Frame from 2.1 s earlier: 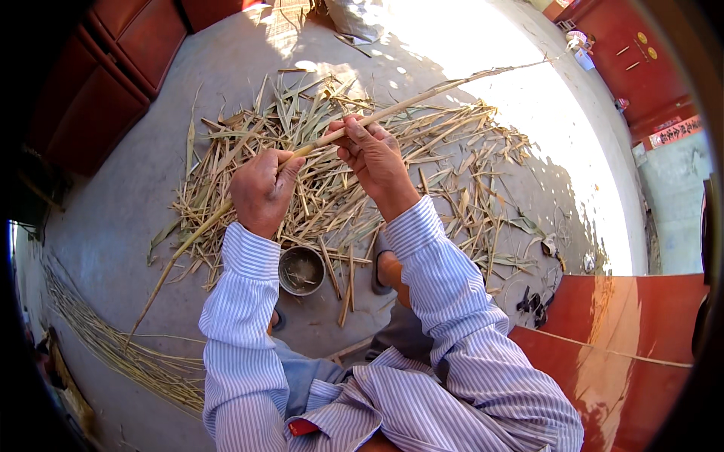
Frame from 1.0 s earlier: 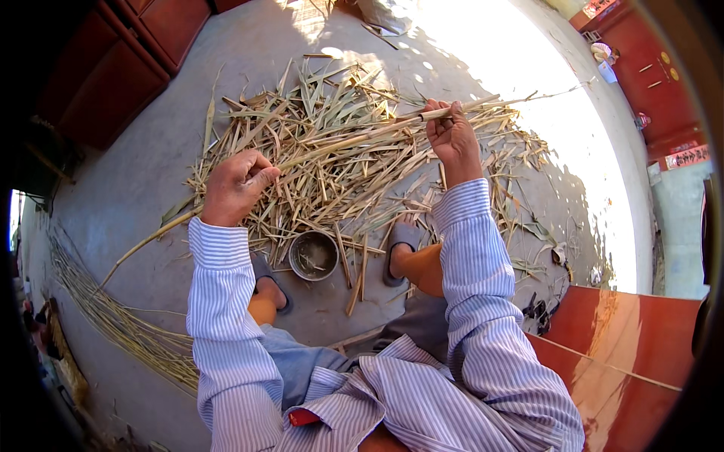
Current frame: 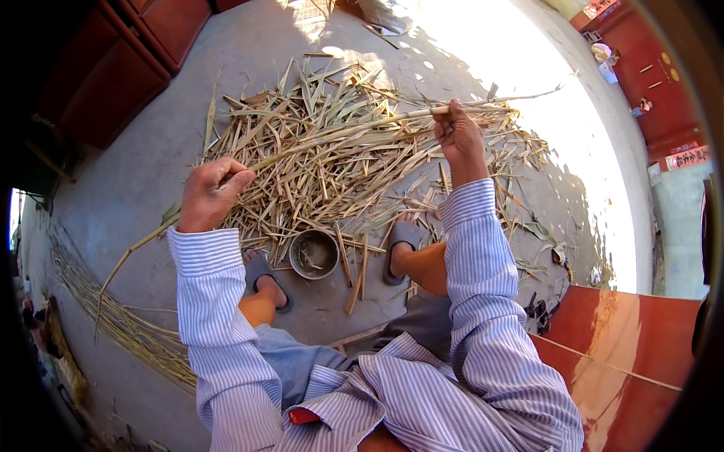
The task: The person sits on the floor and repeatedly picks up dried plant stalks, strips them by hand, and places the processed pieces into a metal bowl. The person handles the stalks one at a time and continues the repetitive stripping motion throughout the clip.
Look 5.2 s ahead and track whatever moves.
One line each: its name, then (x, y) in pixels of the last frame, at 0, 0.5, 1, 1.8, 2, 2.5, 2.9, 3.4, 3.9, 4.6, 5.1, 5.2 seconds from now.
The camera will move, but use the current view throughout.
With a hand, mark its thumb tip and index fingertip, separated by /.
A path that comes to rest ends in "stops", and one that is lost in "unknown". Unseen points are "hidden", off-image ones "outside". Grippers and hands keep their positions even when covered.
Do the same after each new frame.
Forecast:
long dried reed stalk: (305, 145) (300, 145) (315, 144) (304, 150) (306, 147) (316, 147) (327, 153) (325, 150) (344, 127) (357, 126) (332, 128) (329, 135)
left hand: (250, 174)/(245, 176) (247, 180)/(240, 187) (279, 170)/(268, 167) (243, 184)/(230, 183) (242, 180)/(231, 178) (268, 173)/(257, 170) (274, 182)/(262, 177) (277, 180)/(265, 174) (313, 140)/(299, 138) (318, 137)/(301, 142) (267, 149)/(249, 156) (262, 155)/(247, 160)
right hand: (450, 101)/(441, 106) (433, 94)/(424, 96) (397, 108)/(387, 114) (439, 101)/(431, 103) (436, 102)/(430, 109) (450, 106)/(444, 111) (460, 106)/(453, 102) (430, 102)/(424, 107) (383, 115)/(376, 113) (400, 110)/(387, 110) (485, 102)/(475, 95) (495, 105)/(486, 99)

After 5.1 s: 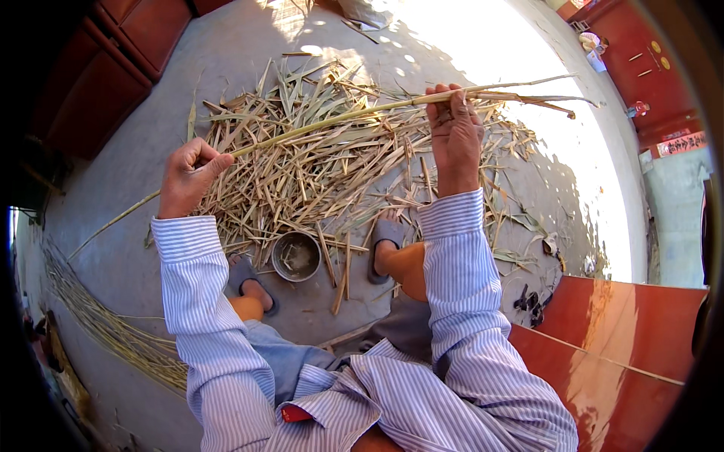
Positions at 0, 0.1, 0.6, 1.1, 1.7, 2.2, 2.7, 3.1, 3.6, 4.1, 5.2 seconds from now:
long dried reed stalk: (296, 132) (294, 140) (321, 140) (324, 138) (290, 141) (293, 140) (289, 143) (223, 159) (158, 146) (156, 235) (174, 354)
left hand: (234, 157)/(219, 165) (231, 164)/(217, 169) (278, 165)/(269, 165) (277, 165)/(264, 164) (268, 150)/(257, 150) (255, 154)/(243, 155) (230, 162)/(219, 162) (236, 156)/(225, 156) (229, 142)/(219, 141) (212, 234)/(208, 228) (209, 357)/(206, 351)
right hand: (458, 94)/(447, 87) (470, 97)/(460, 91) (466, 123)/(456, 121) (418, 99)/(414, 103) (449, 111)/(445, 110) (440, 106)/(433, 106) (536, 157)/(526, 153) (478, 127)/(470, 126) (472, 133)/(465, 134) (342, 204)/(338, 200) (344, 209)/(350, 204)

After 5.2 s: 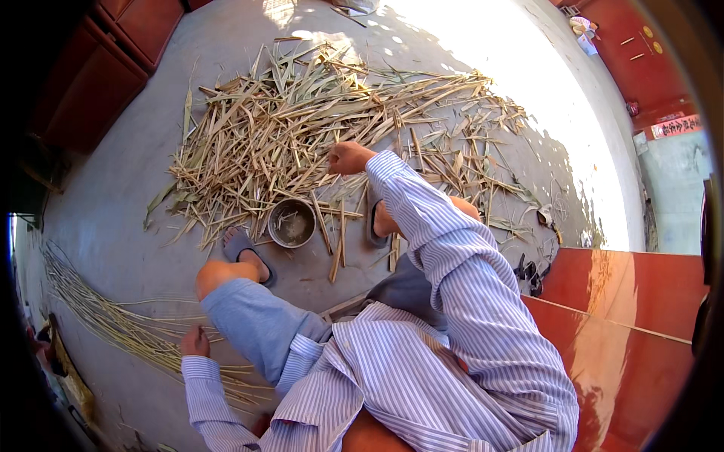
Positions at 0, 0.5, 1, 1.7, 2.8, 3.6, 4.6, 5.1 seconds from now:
dried reed stalk with leaves: hidden hidden hidden (367, 126) (371, 135) (344, 84) (322, 82) (317, 92)
left hand: (204, 334)/(202, 329) (251, 175)/(250, 163) (262, 203)/(261, 192) (266, 219)/(265, 201) (263, 236)/(261, 216) (291, 123)/(287, 104) (254, 101)/(249, 103) (291, 103)/(281, 106)
right hand: (331, 171)/(336, 167) (332, 164)/(337, 161) (366, 154)/(375, 155) (370, 133)/(365, 137) (374, 132)/(372, 133) (360, 64)/(356, 78) (378, 63)/(374, 69) (348, 74)/(344, 79)

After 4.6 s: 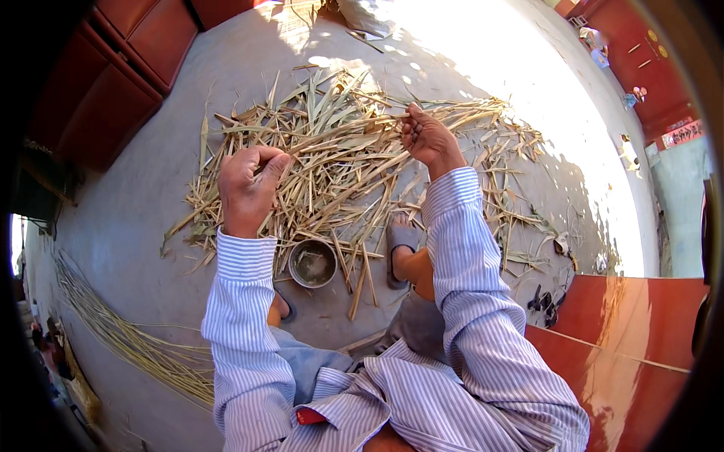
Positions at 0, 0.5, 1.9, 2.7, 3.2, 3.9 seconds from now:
dried reed stalk with leaves: (356, 130) (350, 140) (335, 145) (323, 144) (328, 143) (330, 145)
left hand: (287, 156)/(281, 156) (324, 155)/(314, 157) (295, 159)/(282, 162) (288, 166)/(272, 166) (306, 160)/(291, 163) (234, 187)/(225, 193)
right hand: (412, 107)/(408, 113) (382, 119)/(377, 124) (420, 119)/(413, 126) (381, 119)/(373, 125) (381, 113)/(376, 120) (439, 115)/(435, 116)

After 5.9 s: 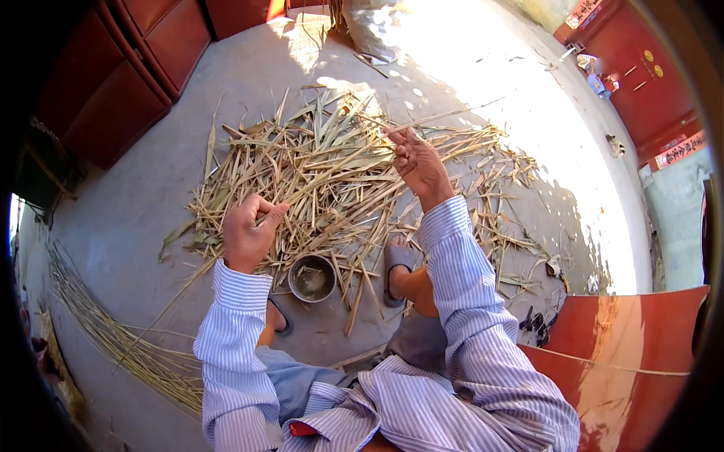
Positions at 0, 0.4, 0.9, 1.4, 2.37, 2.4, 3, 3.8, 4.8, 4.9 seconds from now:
dried reed stalk with leaves: (328, 174) (322, 176) (309, 169) (315, 169) (333, 164) (334, 165) (348, 167) (342, 175) (337, 165) (331, 161)
left hand: (286, 205)/(271, 212) (271, 210)/(254, 213) (282, 188)/(271, 188) (261, 195)/(253, 197) (281, 183)/(272, 180) (282, 183)/(272, 180) (304, 187)/(297, 185) (320, 192)/(312, 190) (309, 180)/(300, 177) (287, 185)/(278, 182)
right hand: (411, 127)/(398, 129) (406, 123)/(398, 132) (360, 144)/(352, 149) (398, 129)/(387, 131) (414, 128)/(410, 132) (415, 128)/(412, 132) (402, 139)/(394, 150) (379, 148)/(369, 153) (389, 132)/(383, 141) (416, 126)/(410, 133)

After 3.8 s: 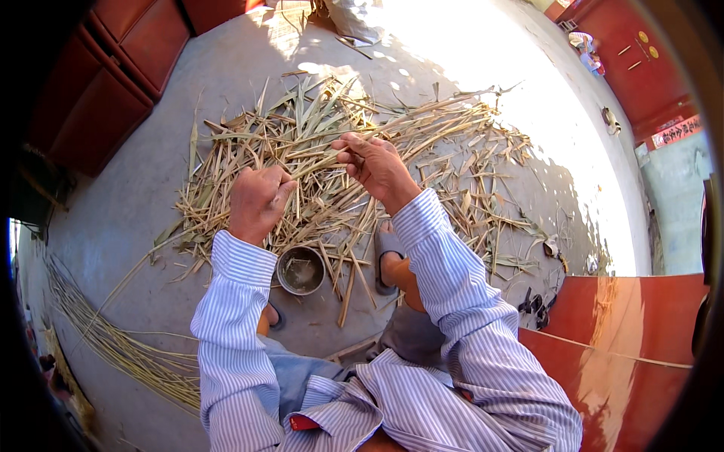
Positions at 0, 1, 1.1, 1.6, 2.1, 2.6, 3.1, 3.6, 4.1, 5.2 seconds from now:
dried reed stalk with leaves: (317, 165) (310, 156) (304, 152) (306, 154) (310, 154) (311, 148) (309, 146) (319, 149) (229, 147) (301, 157)
left hand: (294, 185)/(285, 183) (283, 174)/(272, 171) (261, 180)/(251, 177) (285, 170)/(275, 169) (277, 170)/(270, 170) (272, 169)/(264, 169) (273, 167)/(266, 165) (323, 154)/(318, 149) (244, 137)/(231, 137) (277, 167)/(269, 171)
right hand: (355, 133)/(345, 139) (364, 116)/(359, 126) (393, 108)/(388, 116) (386, 117)/(383, 122) (389, 127)/(383, 128) (427, 111)/(430, 108) (397, 111)/(390, 112) (348, 139)/(345, 142) (378, 134)/(373, 140) (385, 120)/(382, 121)

